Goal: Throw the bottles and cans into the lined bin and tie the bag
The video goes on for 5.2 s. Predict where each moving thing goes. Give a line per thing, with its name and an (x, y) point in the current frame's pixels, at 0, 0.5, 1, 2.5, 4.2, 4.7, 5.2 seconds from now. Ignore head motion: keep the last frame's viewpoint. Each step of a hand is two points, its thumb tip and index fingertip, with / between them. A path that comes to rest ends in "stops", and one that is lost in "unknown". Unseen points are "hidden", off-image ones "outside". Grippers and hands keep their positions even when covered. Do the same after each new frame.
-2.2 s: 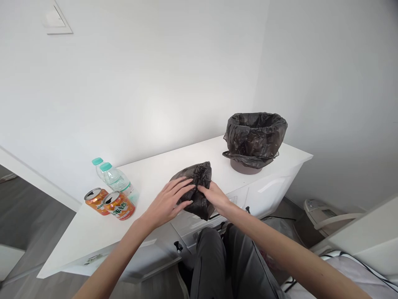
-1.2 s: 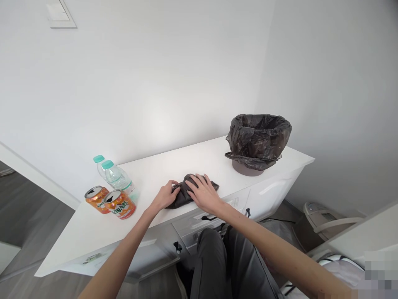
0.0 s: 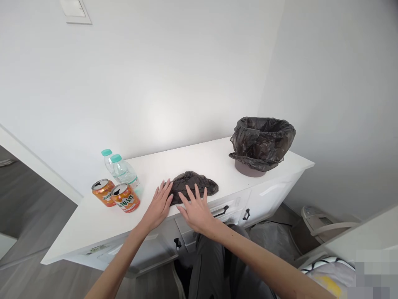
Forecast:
folded black plastic bag: (193, 185) (202, 165) (211, 152) (228, 146) stops
mauve plastic bin: (257, 154) (257, 154) (257, 154) (257, 154) (255, 151) (233, 156) (191, 165)
black bin liner bag: (262, 142) (262, 142) (262, 142) (262, 142) (256, 139) (234, 146) (189, 155)
left hand: (173, 198)/(175, 183) (167, 193)/(163, 181) (170, 196)/(167, 184) stops
right hand: (180, 205)/(180, 191) (193, 178)/(194, 172) (204, 163)/(207, 157) (211, 177)/(212, 170) (253, 143)/(249, 133) (238, 141)/(237, 139) (203, 172)/(212, 139)

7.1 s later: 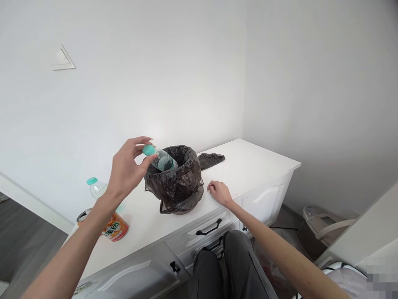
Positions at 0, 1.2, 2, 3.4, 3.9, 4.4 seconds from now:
clear bottle with teal cap: (162, 160) (159, 174) (159, 174) hidden hidden hidden
clear bottle with teal cap: (99, 193) (99, 193) (100, 146) hidden hidden hidden
orange soda can: (85, 218) (85, 218) (85, 218) (85, 218) (93, 212) (100, 173)
left hand: (157, 152)/(151, 141) (110, 180)/(103, 176) (93, 146)/(72, 134) unknown

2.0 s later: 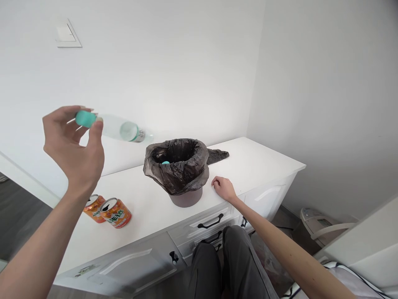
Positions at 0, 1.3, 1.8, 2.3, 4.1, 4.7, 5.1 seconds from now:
orange soda can: (95, 208) (95, 208) (100, 197) (138, 145) hidden hidden hidden
orange soda can: (116, 213) (116, 213) (116, 213) (116, 213) (164, 142) (180, 160) (180, 160)

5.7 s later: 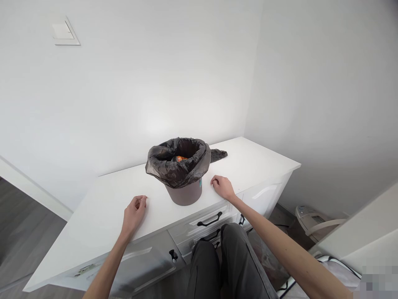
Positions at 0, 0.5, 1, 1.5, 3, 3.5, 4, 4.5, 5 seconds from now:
black bin liner bag: (179, 163) (179, 163) (179, 163) (179, 163) (177, 162) (176, 156) (176, 153) (174, 152) (172, 151)
left hand: (147, 197)/(147, 201) (146, 197)/(147, 201) (147, 197)/(147, 202) (147, 197)/(147, 202) (148, 157)/(148, 160) (113, 150)/(117, 165) (94, 150)/(104, 166) (75, 145)/(96, 164) (59, 137)/(74, 152)
right hand: (216, 182)/(211, 186) (216, 182)/(211, 186) (216, 182)/(212, 186) (216, 182)/(211, 186) (199, 135)/(200, 138) (215, 132)/(218, 123) (228, 134)/(231, 126) (233, 130)/(232, 128) (236, 130)/(238, 127)

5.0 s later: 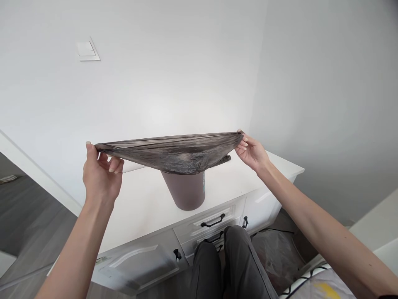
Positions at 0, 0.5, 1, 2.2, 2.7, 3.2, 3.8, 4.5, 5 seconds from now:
black bin liner bag: (180, 154) (181, 160) (182, 162) (180, 156) (183, 156) (182, 158) (185, 157) (183, 155) (181, 156)
left hand: (91, 141)/(100, 154) (108, 149)/(113, 159) (159, 164)/(166, 162) (186, 141)/(179, 146) unknown
right hand: (239, 136)/(240, 133) (240, 136)/(236, 136) (213, 159)/(205, 158) (176, 145)/(178, 151) (187, 129)/(185, 135) unknown

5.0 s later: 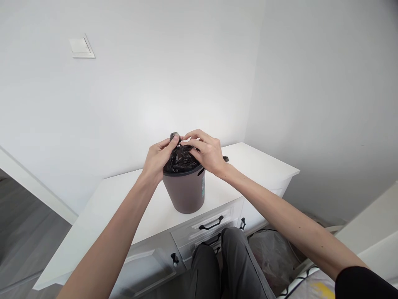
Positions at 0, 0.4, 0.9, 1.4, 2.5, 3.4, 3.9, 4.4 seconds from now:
mauve plastic bin: (185, 184) (185, 184) (185, 184) (185, 184) (185, 180) (185, 177) (183, 174) (183, 174)
black bin liner bag: (181, 158) (181, 162) (182, 162) (179, 160) hidden (232, 165) stops
left hand: (181, 134)/(183, 143) (163, 142)/(163, 146) (168, 133)/(170, 142) (162, 131)/(168, 136) (165, 165)/(167, 167) (168, 164)/(168, 166) (171, 164)/(170, 167) (151, 178)/(148, 175)
right hand: (190, 144)/(181, 148) (203, 160)/(197, 164) (192, 160)/(193, 154) (181, 157)/(181, 157) unknown

